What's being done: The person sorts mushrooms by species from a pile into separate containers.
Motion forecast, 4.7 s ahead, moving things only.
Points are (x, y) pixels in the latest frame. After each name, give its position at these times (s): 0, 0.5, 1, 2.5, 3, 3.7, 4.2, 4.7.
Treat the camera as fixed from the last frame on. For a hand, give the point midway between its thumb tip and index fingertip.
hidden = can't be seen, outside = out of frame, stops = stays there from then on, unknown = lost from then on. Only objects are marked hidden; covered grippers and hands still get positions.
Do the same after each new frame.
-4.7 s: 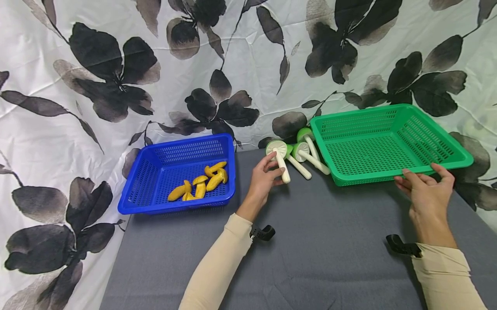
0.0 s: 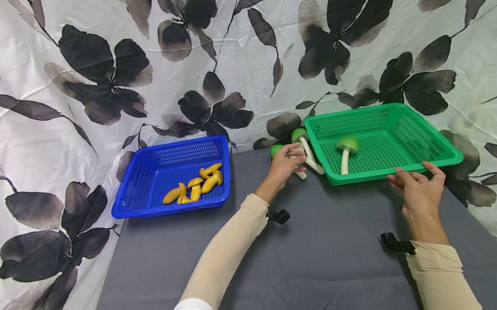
left hand: (311, 151) (299, 158) (293, 163) (293, 163) (290, 163) (287, 162) (286, 160) (285, 157)

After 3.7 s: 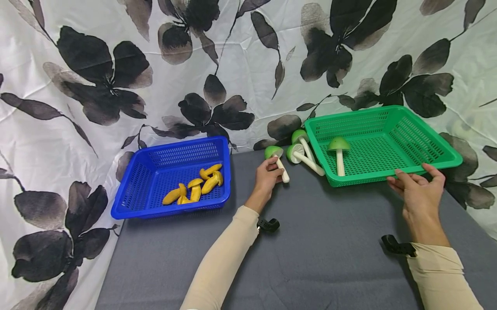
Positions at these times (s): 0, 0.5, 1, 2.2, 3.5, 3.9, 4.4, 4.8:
green-capped mushroom with white stem: (276, 160) (277, 158) (276, 154) (287, 135) (318, 131) (330, 150) (331, 157) (331, 157)
left hand: (287, 164) (286, 161) (285, 158) (295, 141) (328, 138) (333, 141) (316, 144) (309, 152)

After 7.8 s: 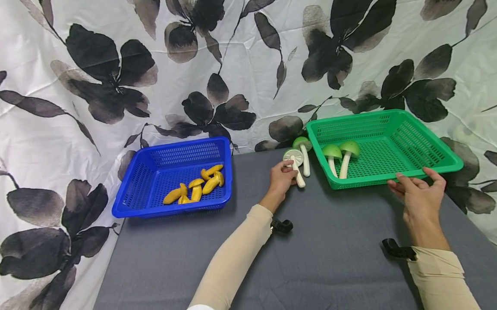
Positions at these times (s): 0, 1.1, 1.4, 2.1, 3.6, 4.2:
green-capped mushroom with white stem: (295, 165) (293, 155) (296, 148) (314, 133) (385, 173) (385, 173)
left hand: (302, 166) (301, 156) (303, 148) (321, 135) (329, 147) (310, 152)

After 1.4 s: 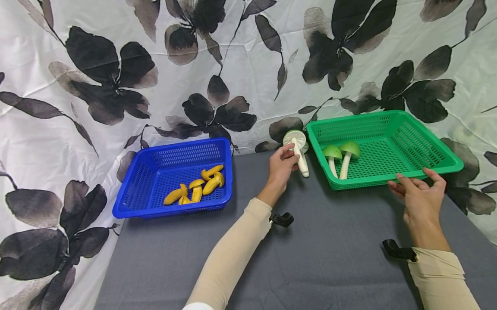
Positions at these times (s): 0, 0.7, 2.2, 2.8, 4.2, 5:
green-capped mushroom with white stem: (297, 149) (315, 134) (385, 174) stops
left hand: (304, 150) (322, 137) (330, 148) (310, 153) (306, 158) (312, 162)

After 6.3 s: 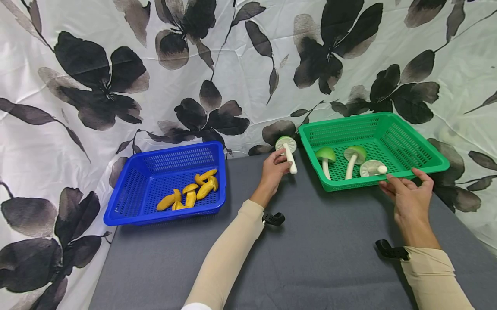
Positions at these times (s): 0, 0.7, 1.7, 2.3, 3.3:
green-capped mushroom with white stem: (288, 152) (301, 141) (320, 143) (327, 149) (329, 159)
left hand: (296, 156) (308, 147) (329, 152) (338, 156) (333, 160)

